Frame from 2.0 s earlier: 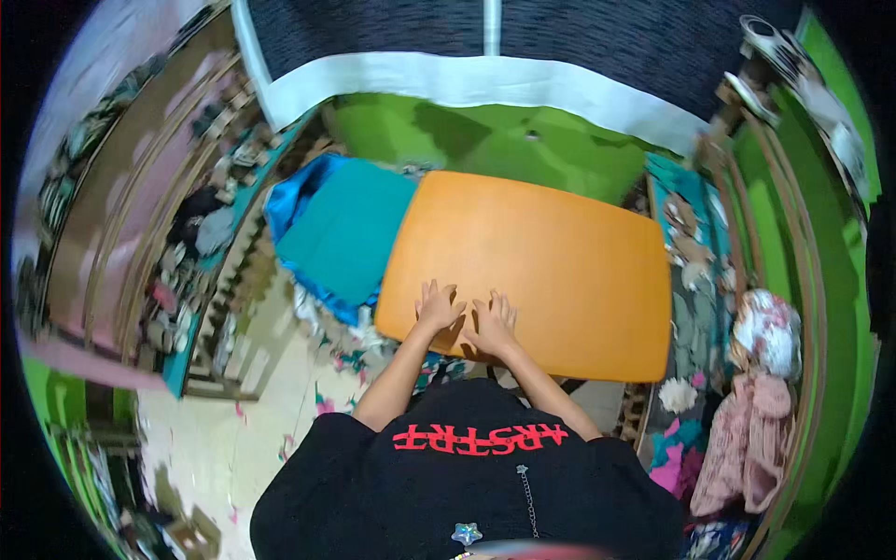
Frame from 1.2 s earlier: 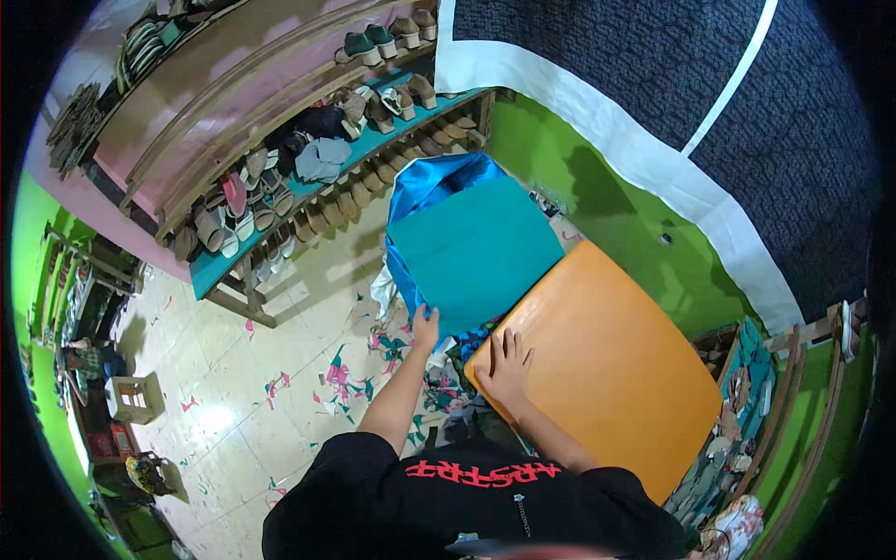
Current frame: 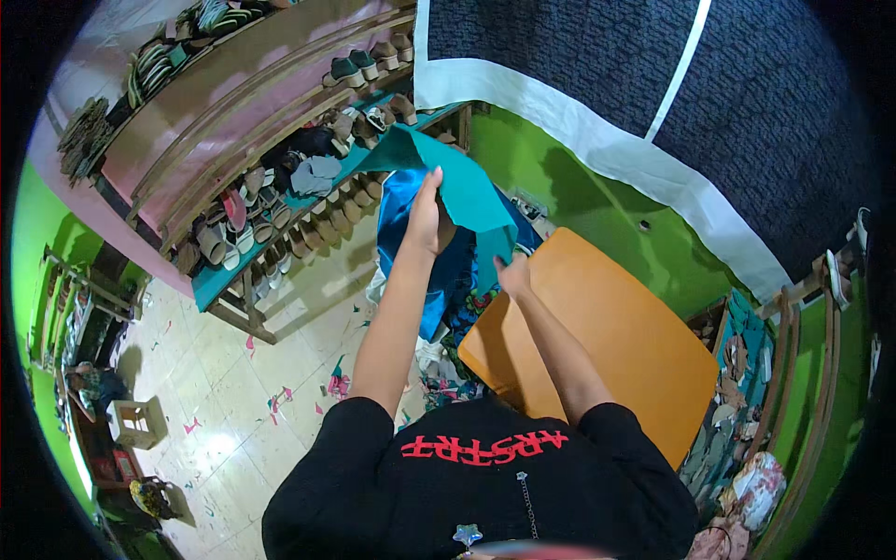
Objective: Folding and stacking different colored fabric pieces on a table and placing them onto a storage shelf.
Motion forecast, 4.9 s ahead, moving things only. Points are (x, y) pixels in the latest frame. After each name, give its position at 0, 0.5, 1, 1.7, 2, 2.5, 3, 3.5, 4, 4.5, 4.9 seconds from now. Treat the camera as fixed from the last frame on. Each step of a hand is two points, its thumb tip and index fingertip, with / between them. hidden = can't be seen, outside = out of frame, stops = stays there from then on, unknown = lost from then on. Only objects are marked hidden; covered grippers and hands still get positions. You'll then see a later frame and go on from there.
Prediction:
teal fabric piece: (465, 189) (580, 274) (583, 352) (608, 358) (624, 367) (621, 364) (607, 375) (608, 375) (606, 383) (606, 388) (610, 389)
left hand: (439, 171)/(452, 171) (483, 250)/(499, 251) (505, 344)/(504, 340) (592, 343)/(586, 337) (637, 366)/(629, 357) (636, 402)/(637, 396) (570, 357)/(561, 352) (584, 360)/(570, 353) (587, 352)/(579, 360) (587, 361)/(580, 348) (597, 387)/(605, 360)
right hand: (493, 261)/(500, 254) (664, 304)/(674, 290) (594, 426)/(607, 408) (561, 405)/(575, 380) (603, 387)/(604, 377) (633, 396)/(634, 393) (614, 400)/(620, 404) (630, 396)/(634, 401) (626, 416)/(633, 414) (627, 420)/(639, 411) (616, 415)/(637, 404)

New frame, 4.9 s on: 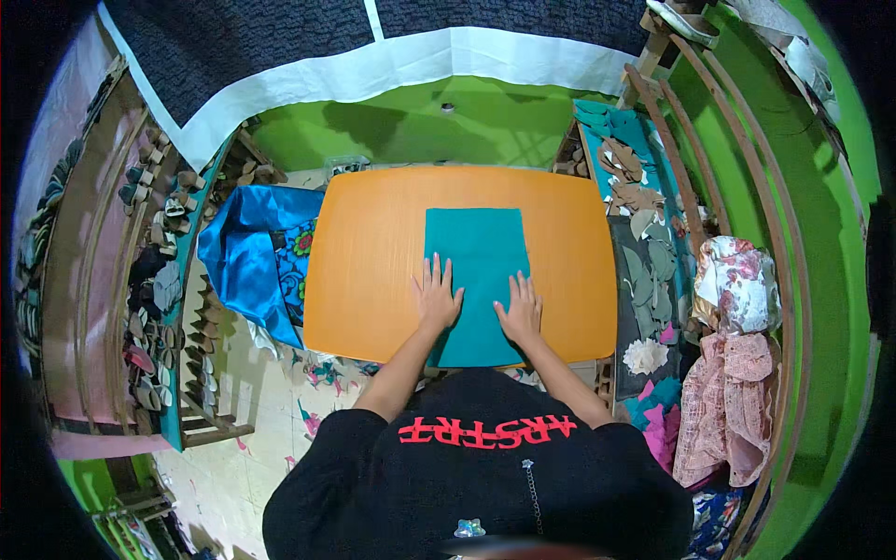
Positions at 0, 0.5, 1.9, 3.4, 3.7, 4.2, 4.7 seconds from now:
left hand: (461, 289)/(448, 261) (411, 304)/(428, 288) (415, 285)/(411, 288) (459, 286)/(455, 262) (460, 287)/(457, 263) (441, 281)/(420, 253) (435, 282)/(423, 279)
right hand: (500, 303)/(517, 279) (518, 302)/(521, 290) (512, 308)/(522, 312) (507, 278)/(518, 265) (475, 285)/(486, 257) (482, 294)/(498, 265) (445, 324)/(456, 289)

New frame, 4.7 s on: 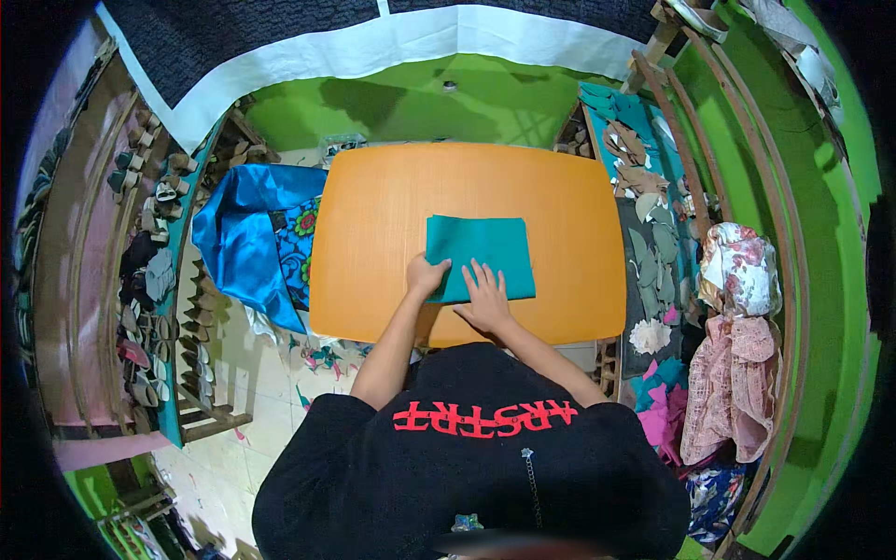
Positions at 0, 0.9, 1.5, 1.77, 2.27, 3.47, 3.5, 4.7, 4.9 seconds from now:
teal fabric piece: (480, 258) (508, 268) (501, 273) (494, 279) (549, 372) (725, 475) (726, 477) (752, 480) (750, 486)
left hand: (446, 262)/(432, 259) (470, 279)/(465, 262) (469, 286)/(452, 281) (459, 295)/(453, 292) (527, 362)/(525, 353) (725, 458)/(738, 449) (728, 458)/(741, 449) (720, 483)/(732, 476) (731, 474)/(742, 474)
right hand: (458, 305)/(468, 269) (519, 295)/(528, 288) (538, 284)/(543, 294) (526, 294)/(529, 304) (558, 399)/(564, 398) (726, 495)/(721, 500) (726, 497)/(720, 502) (723, 501)/(727, 503) (719, 500)/(724, 504)

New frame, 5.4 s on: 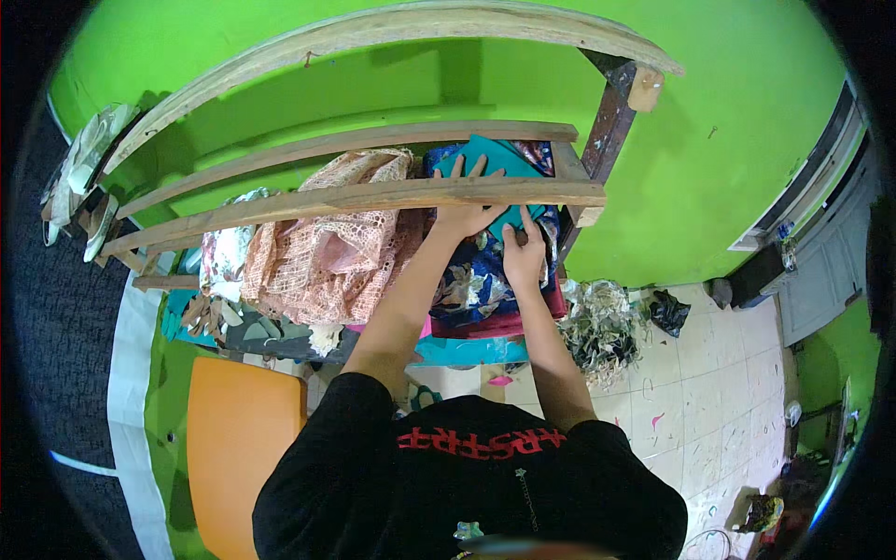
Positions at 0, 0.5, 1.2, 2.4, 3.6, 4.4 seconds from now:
left hand: (505, 203)/(502, 170) (518, 198)/(516, 168) (467, 207)/(449, 199) (404, 413)/(399, 401) outside unknown
right hand: (508, 229)/(523, 208) (493, 250)/(506, 218) (470, 252)/(497, 213) (357, 410)/(352, 407) outside outside

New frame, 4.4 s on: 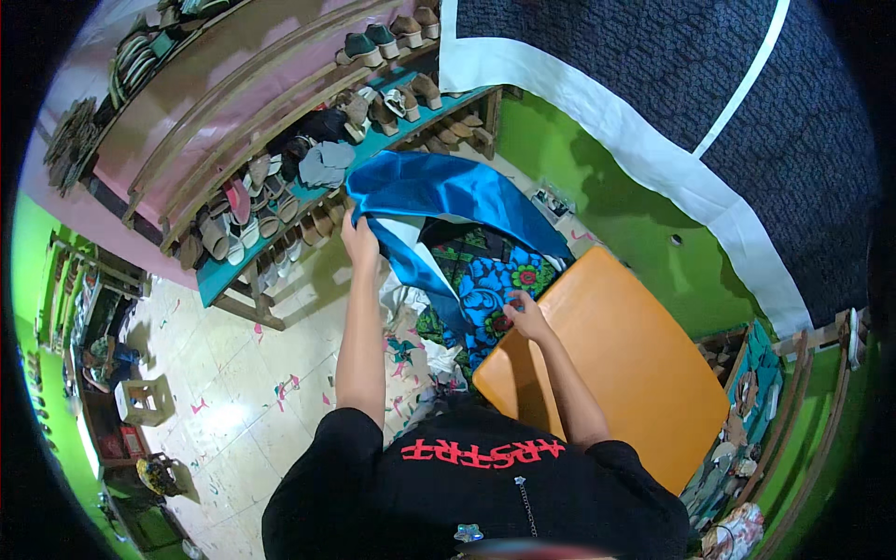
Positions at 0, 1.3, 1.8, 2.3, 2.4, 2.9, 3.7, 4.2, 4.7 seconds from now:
shiny blue satin fabric: (441, 196) (565, 313) (549, 343) (539, 396) (537, 402) (558, 410) (589, 388) (583, 391) (536, 408)
left hand: (361, 217)/(360, 207) (533, 444)/(555, 419) (502, 394)/(513, 340) (460, 468)/(476, 418) (460, 475)/(476, 425) (522, 374)/(511, 337) (526, 369)/(521, 366) (499, 382)/(505, 375) (439, 400)/(448, 392)
right hand: (502, 309)/(510, 295) (688, 320)/(672, 308) (642, 385)/(625, 371) (612, 452)/(604, 448) (597, 460)/(599, 459) (575, 486)/(590, 479) (616, 452)/(614, 454) (637, 444)/(631, 443) (568, 486)/(556, 483)

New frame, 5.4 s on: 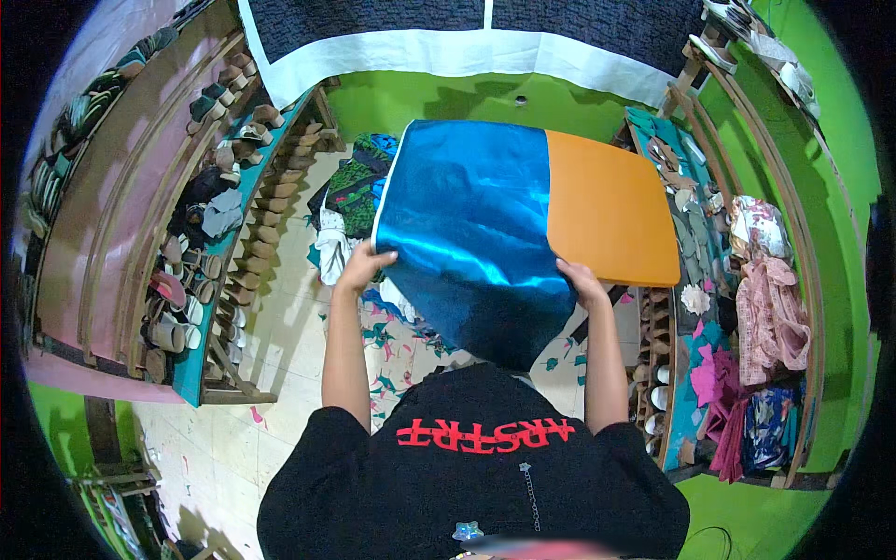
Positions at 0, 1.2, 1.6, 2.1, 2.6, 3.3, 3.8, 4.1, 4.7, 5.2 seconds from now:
shiny blue satin fabric: (476, 235) (449, 242) (470, 256) (523, 245) (489, 183) (539, 196) (555, 214) (568, 229) (559, 219) (570, 185)
left hand: (397, 257)/(396, 246) (429, 164)/(400, 170) (447, 247)/(440, 227) (469, 266)/(459, 249) (371, 136)/(379, 129) (547, 259)/(546, 255) (477, 233)/(457, 221) (468, 232)/(439, 228) (483, 205)/(448, 198) (485, 160)/(485, 155)
right hand: (561, 259)/(555, 261) (450, 191)/(445, 144) (515, 211)/(515, 199) (606, 199)/(610, 185) (599, 126)/(593, 114) (660, 213)/(655, 206) (672, 253)/(677, 250) (686, 271)/(701, 268) (540, 255)/(549, 232) (537, 226)/(554, 210)

